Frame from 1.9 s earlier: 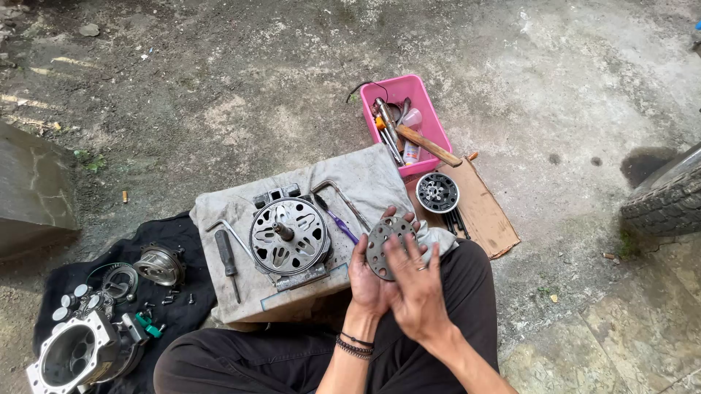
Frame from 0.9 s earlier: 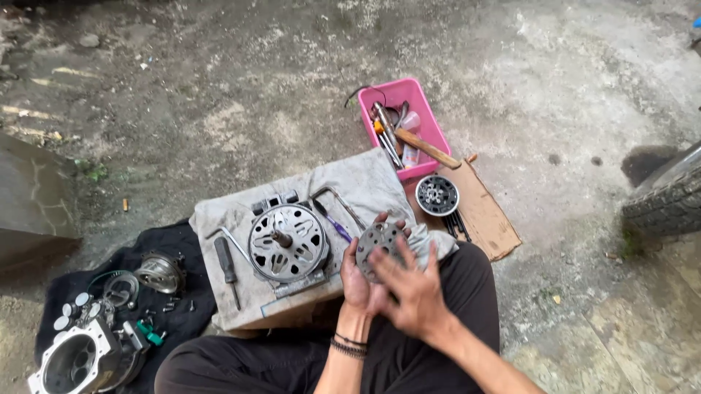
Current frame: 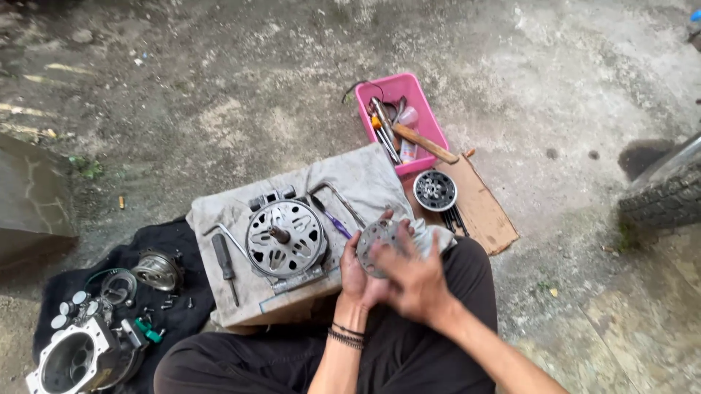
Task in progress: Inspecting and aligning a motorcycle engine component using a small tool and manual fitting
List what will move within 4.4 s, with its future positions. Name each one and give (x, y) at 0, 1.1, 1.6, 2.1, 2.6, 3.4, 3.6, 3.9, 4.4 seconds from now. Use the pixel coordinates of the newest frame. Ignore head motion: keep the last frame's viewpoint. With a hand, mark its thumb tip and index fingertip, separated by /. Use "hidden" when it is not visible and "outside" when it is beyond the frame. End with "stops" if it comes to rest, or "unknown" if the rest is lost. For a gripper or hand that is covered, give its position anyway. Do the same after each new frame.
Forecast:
right hand: (372, 287)/(369, 250) (361, 311)/(354, 258) (364, 277)/(362, 240) (381, 270)/(377, 231) (365, 286)/(361, 242) (373, 256)/(371, 225) (369, 262)/(368, 230) (359, 279)/(364, 238) (358, 281)/(363, 237)

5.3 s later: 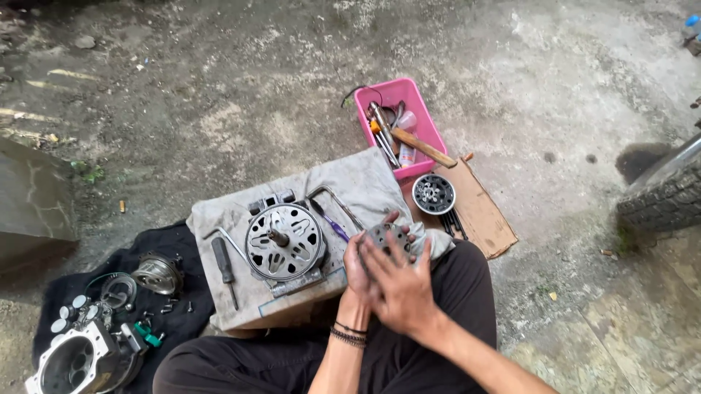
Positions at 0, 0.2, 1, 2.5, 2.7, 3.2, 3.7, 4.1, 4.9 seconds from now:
round perforated gray metal plate: (386, 252) (387, 249) (384, 248) (380, 248) (372, 245) (371, 244) (372, 246) (380, 251) (377, 244)
left hand: (361, 230)/(393, 213) (362, 228)/(395, 211) (362, 232)/(390, 214) (357, 231)/(388, 208) (349, 230)/(381, 204) (345, 234)/(374, 202) (346, 233)/(377, 203) (351, 235)/(382, 209) (348, 233)/(375, 200)
right hand: (364, 287)/(360, 246) (348, 309)/(356, 250) (370, 262)/(380, 222) (370, 269)/(383, 223) (354, 303)/(362, 254) (346, 314)/(357, 261) (371, 282)/(372, 256) (385, 248)/(389, 231) (385, 294)/(385, 263)

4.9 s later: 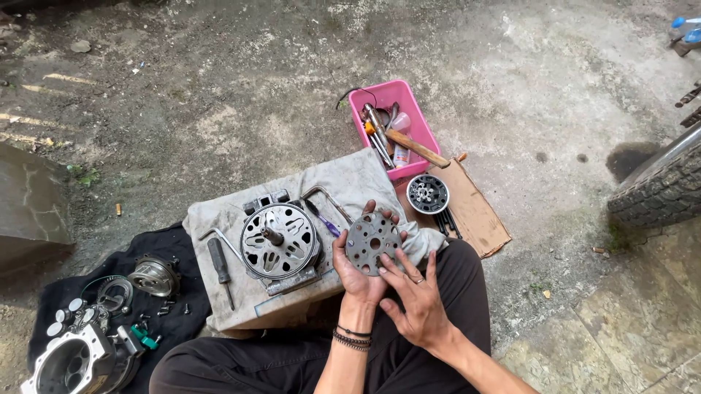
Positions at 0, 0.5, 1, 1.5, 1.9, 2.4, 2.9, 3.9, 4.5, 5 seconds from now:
right hand: (382, 294)/(382, 263) (380, 298)/(379, 251) (367, 300)/(375, 250) (364, 300)/(373, 250) (372, 282)/(379, 240) (375, 276)/(380, 234) (366, 298)/(365, 247) (379, 316)/(370, 264) (387, 272)/(386, 230) (383, 275)/(387, 228)

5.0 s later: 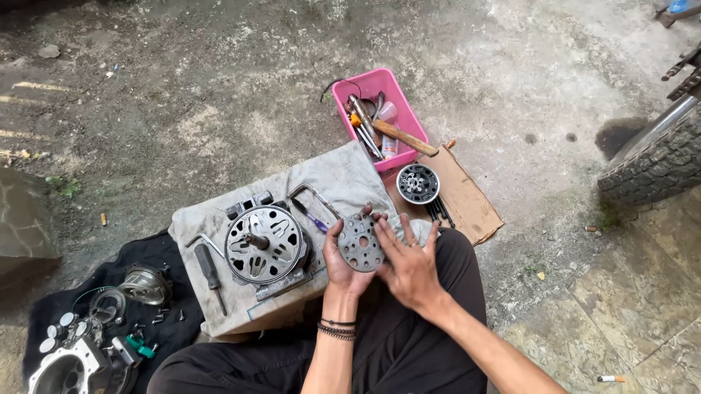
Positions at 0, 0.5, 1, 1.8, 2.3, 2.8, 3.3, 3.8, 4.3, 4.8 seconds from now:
right hand: (373, 272)/(375, 225) (376, 264)/(379, 218) (372, 268)/(374, 216) (355, 273)/(360, 226) (357, 275)/(359, 226) (354, 280)/(361, 230) (371, 271)/(375, 228) (367, 306)/(365, 256) (370, 296)/(374, 255) (400, 254)/(394, 253)

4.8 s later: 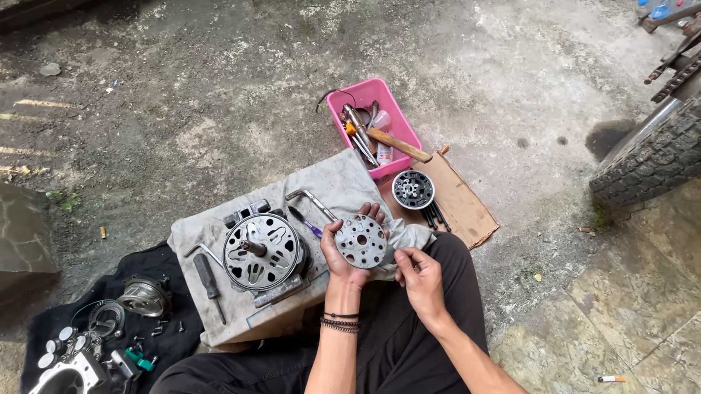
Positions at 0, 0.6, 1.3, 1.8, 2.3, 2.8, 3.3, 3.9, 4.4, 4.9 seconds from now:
right hand: (397, 256)/(391, 256) (381, 261)/(381, 246) (370, 272)/(383, 239) (363, 282)/(381, 248) (362, 291)/(380, 249) (365, 287)/(378, 252) (360, 295)/(378, 255) (363, 286)/(382, 248) (358, 296)/(368, 259) (356, 297)/(363, 255)

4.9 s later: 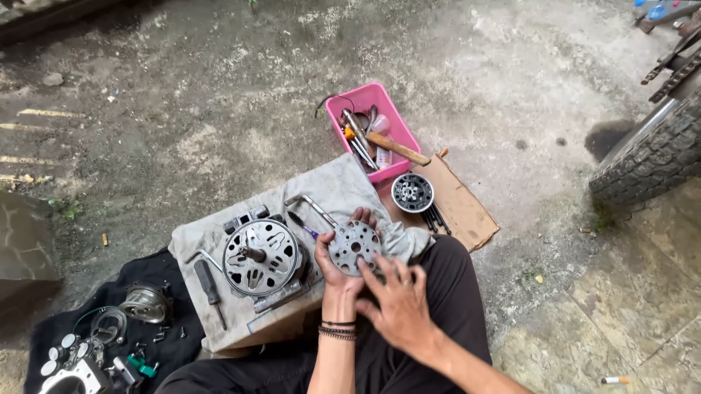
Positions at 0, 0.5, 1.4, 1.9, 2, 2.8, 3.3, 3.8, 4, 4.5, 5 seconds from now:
right hand: (354, 303)/(361, 261) (342, 312)/(357, 270) (346, 296)/(369, 250) (344, 306)/(369, 260) (354, 288)/(373, 244) (351, 306)/(362, 260) (355, 316)/(367, 265) (346, 302)/(366, 254) (353, 279)/(365, 241) (355, 270)/(362, 233) (358, 280)/(364, 234)

